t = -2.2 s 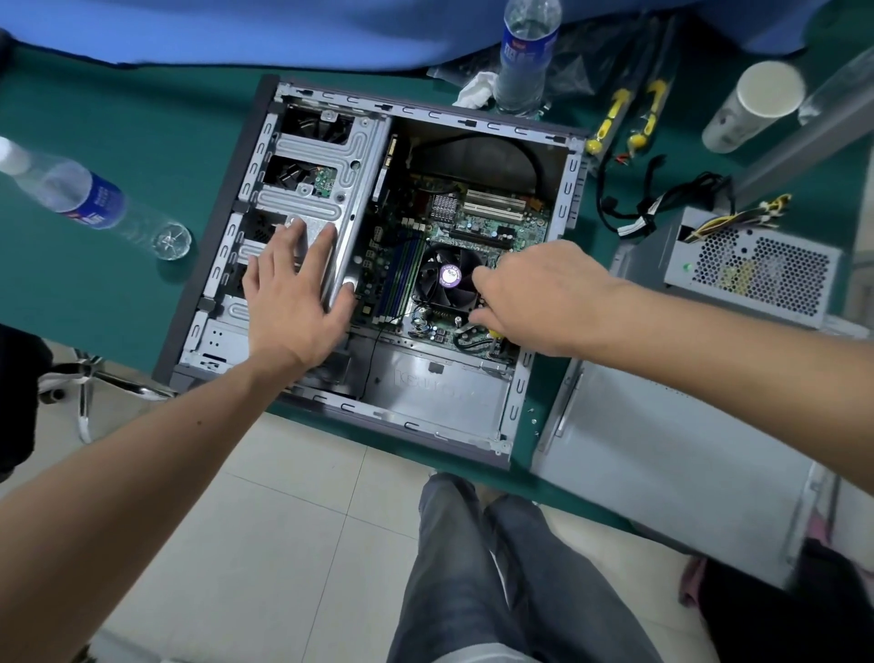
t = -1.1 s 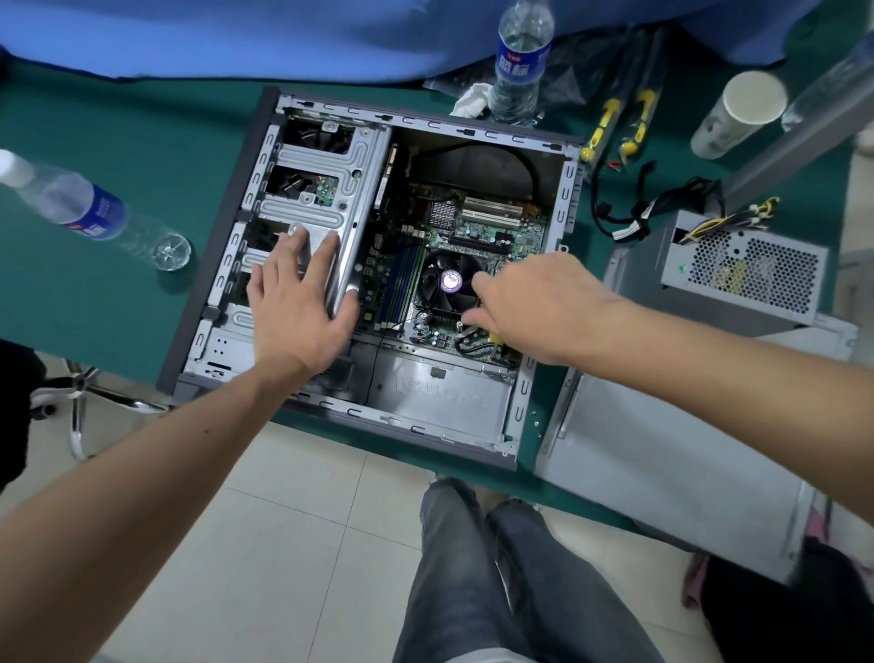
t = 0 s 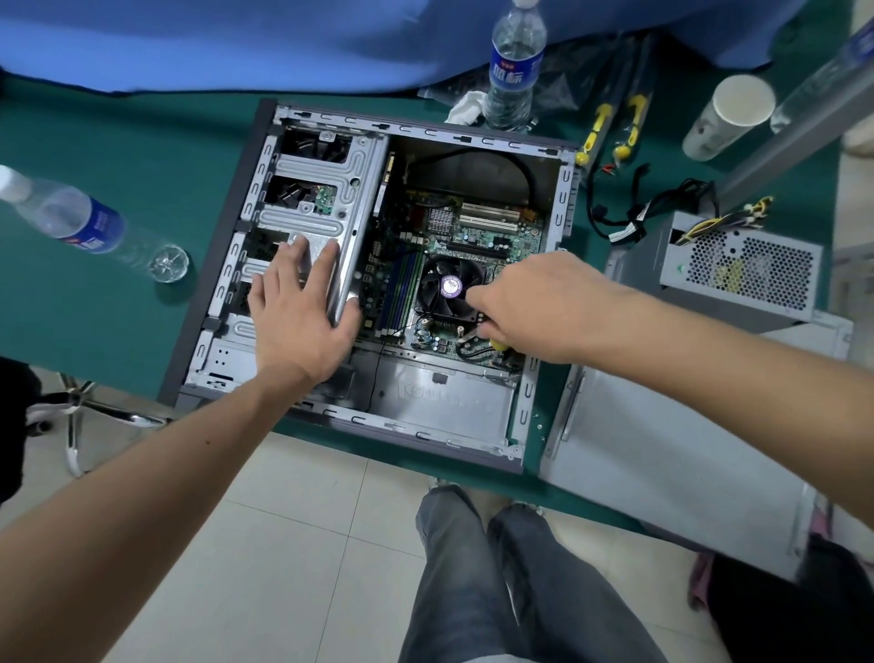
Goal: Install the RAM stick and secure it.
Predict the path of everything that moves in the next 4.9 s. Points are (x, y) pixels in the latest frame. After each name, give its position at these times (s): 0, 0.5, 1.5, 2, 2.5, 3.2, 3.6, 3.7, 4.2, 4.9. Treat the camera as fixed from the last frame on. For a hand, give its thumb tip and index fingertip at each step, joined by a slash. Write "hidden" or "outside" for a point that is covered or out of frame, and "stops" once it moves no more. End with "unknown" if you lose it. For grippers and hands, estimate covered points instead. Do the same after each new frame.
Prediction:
green and yellow screwdriver: (498, 346) (497, 345) (493, 343) (512, 285) (596, 333) (555, 387) (577, 386) (597, 371) (621, 225) (509, 148)
left hand: (349, 298)/(327, 244) (351, 301)/(328, 247) (355, 302)/(330, 245) (348, 304)/(323, 249) (350, 300)/(325, 242) (350, 306)/(328, 245) (349, 308)/(328, 248) (351, 310)/(330, 250) (361, 310)/(333, 254) (443, 236)/(445, 224)
right hand: (477, 310)/(498, 306) (483, 308)/(508, 306) (479, 328)/(504, 322) (546, 250)/(565, 263) (581, 385)/(571, 369) (527, 405)/(539, 409) (551, 402)/(552, 402) (565, 387)/(564, 385) (556, 251)/(557, 253) (484, 182)/(483, 191)

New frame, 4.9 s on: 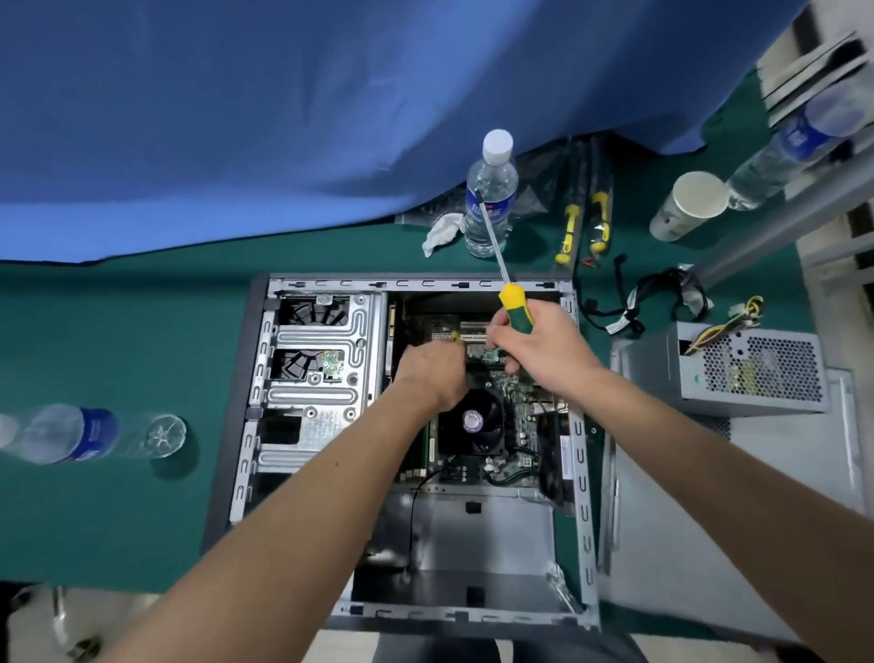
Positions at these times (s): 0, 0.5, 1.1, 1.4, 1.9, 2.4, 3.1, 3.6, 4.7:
green and yellow screwdriver: (512, 297) (498, 312) (496, 316) (521, 349) (532, 354) (542, 352) (549, 362) (551, 354) (544, 333)
small metal screw: hidden (479, 353) (477, 347) (436, 331) (434, 336) (438, 342) (454, 365) (457, 355) (454, 364)
left hand: (456, 372)/(453, 355) (484, 360)/(483, 339) (469, 351)/(473, 344) (432, 336)/(436, 338) (431, 343)/(434, 338) (436, 349)/(437, 346) (449, 363)/(449, 357) (452, 358)/(453, 350) (454, 361)/(454, 365)
right hand: (494, 331)/(494, 338) (481, 342)/(484, 349) (481, 343)/(490, 356) (510, 356)/(532, 360) (534, 359)/(560, 360) (548, 360)/(574, 357) (596, 352)/(587, 363) (593, 347)/(590, 355) (583, 336)/(558, 322)

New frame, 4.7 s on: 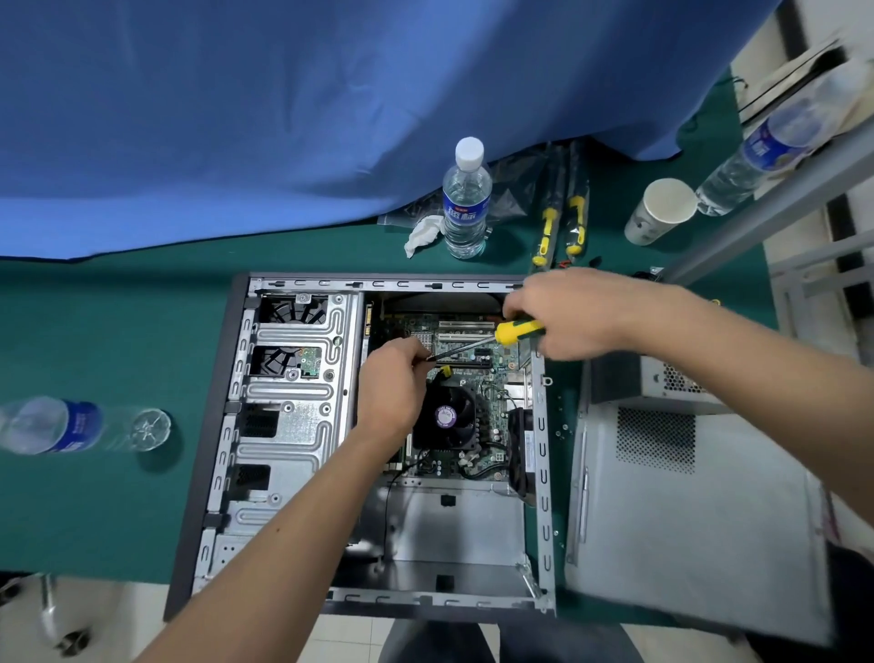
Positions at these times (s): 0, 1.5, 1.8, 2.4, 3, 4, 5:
green and yellow screwdriver: (508, 332) (432, 304) (425, 304) (423, 306) (422, 305) (414, 307) hidden
left hand: (426, 357)/(426, 362) (414, 325)/(409, 320) (413, 324)/(410, 320) (411, 325)/(409, 324) (406, 328)/(400, 333) (358, 367)/(373, 345) (344, 345)/(338, 308)
right hand: (543, 335)/(522, 321) (434, 303)/(438, 287) (428, 305)/(429, 289) (429, 310)/(423, 289) (423, 310)/(425, 287) (427, 305)/(421, 291) (393, 294)/(394, 284)

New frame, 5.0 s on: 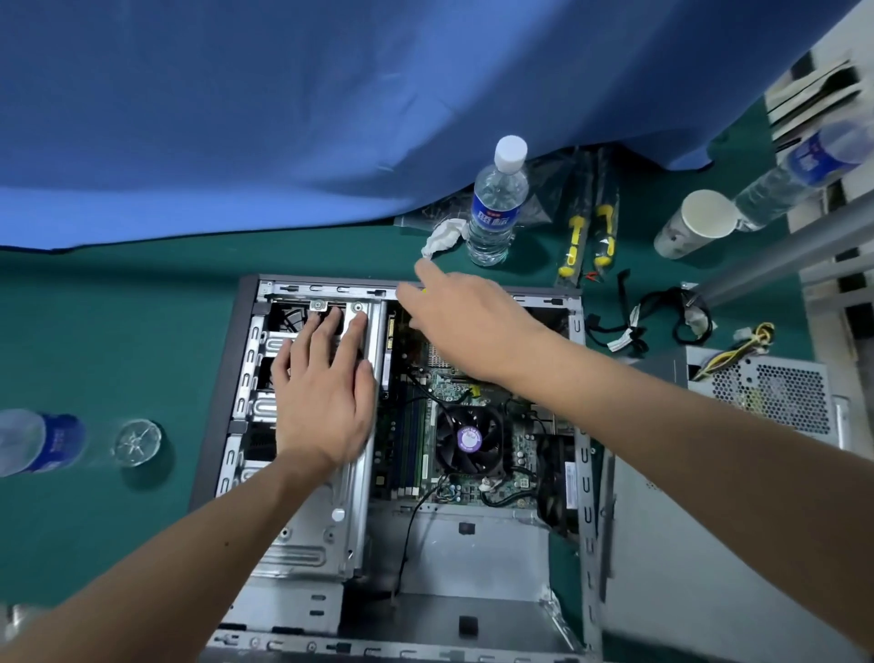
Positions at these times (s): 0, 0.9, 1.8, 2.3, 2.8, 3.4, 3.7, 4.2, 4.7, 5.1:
green and yellow screwdriver: hidden hidden hidden (430, 324) (429, 321) (445, 298) (433, 320) (450, 296) (435, 317) (426, 326)
right hand: (420, 305)/(420, 294) (412, 308)/(438, 295) (413, 318)/(435, 301) (442, 324)/(434, 305) (441, 323)/(430, 309) (421, 319)/(447, 309) (442, 319)/(447, 307) (425, 317)/(453, 305) (423, 321)/(445, 301) (400, 335)/(430, 304)

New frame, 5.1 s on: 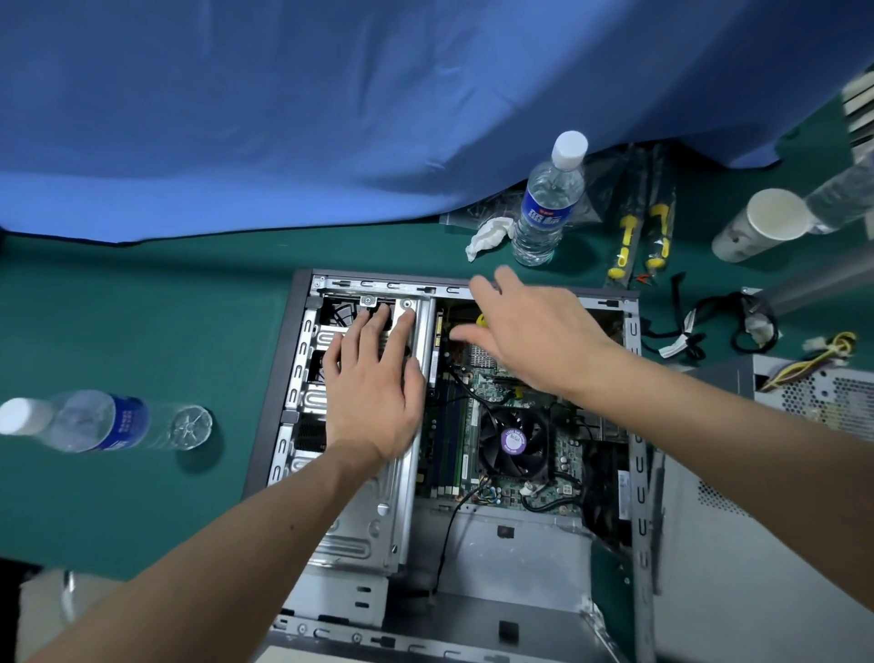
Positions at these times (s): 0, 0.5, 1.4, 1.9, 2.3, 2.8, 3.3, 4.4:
right hand: (457, 329)/(488, 299) (489, 326)/(482, 303) (510, 318)/(501, 304) (502, 314)/(514, 299) (496, 321)/(505, 303) (483, 307)/(509, 298) (466, 320)/(492, 306) (484, 320)/(486, 297)

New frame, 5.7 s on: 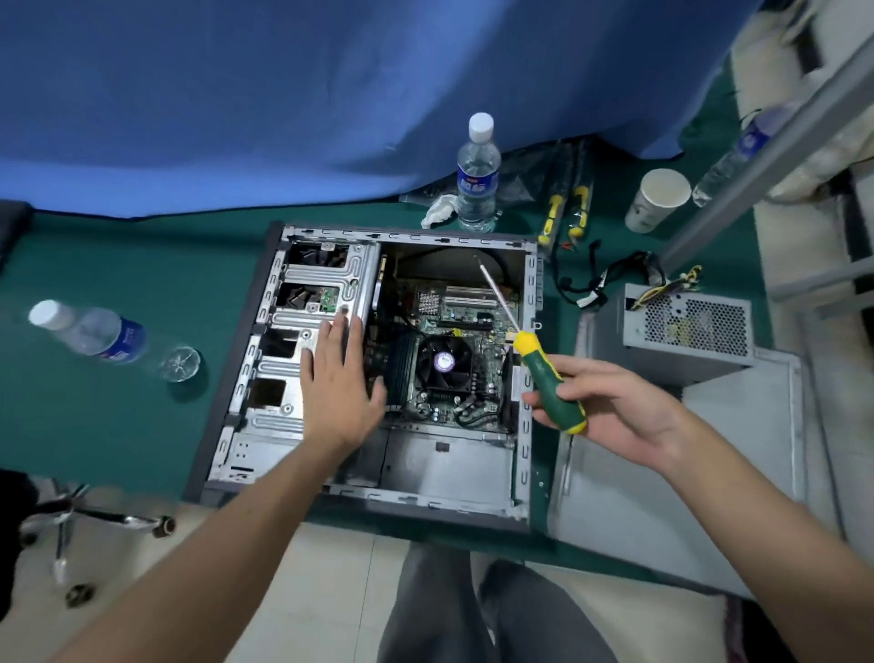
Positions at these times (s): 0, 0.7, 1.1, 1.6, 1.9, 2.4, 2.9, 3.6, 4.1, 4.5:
green and yellow screwdriver: (527, 344) (563, 455) (567, 456) (592, 374) (511, 348) (459, 345) (461, 349) (474, 353) (477, 343) (486, 335)
small metal screw: hidden hidden hidden hidden hidden hidden (377, 349) (345, 348) (362, 341) (388, 347)
left hand: (377, 373)/(347, 315) (380, 383)/(354, 320) (383, 380)/(351, 321) (393, 387)/(358, 323) (418, 383)/(406, 335) (423, 380)/(424, 373) (360, 351)/(379, 351) (334, 363)/(342, 348) (361, 349)/(357, 337) (385, 352)/(385, 344)
right hand: (554, 402)/(528, 369) (542, 473)/(547, 480) (550, 467)/(554, 483) (553, 380)/(555, 392) (478, 366)/(482, 375) (421, 370)/(429, 380) (445, 362)/(467, 375) (474, 361)/(475, 347) (468, 351)/(480, 338) (484, 344)/(483, 326)

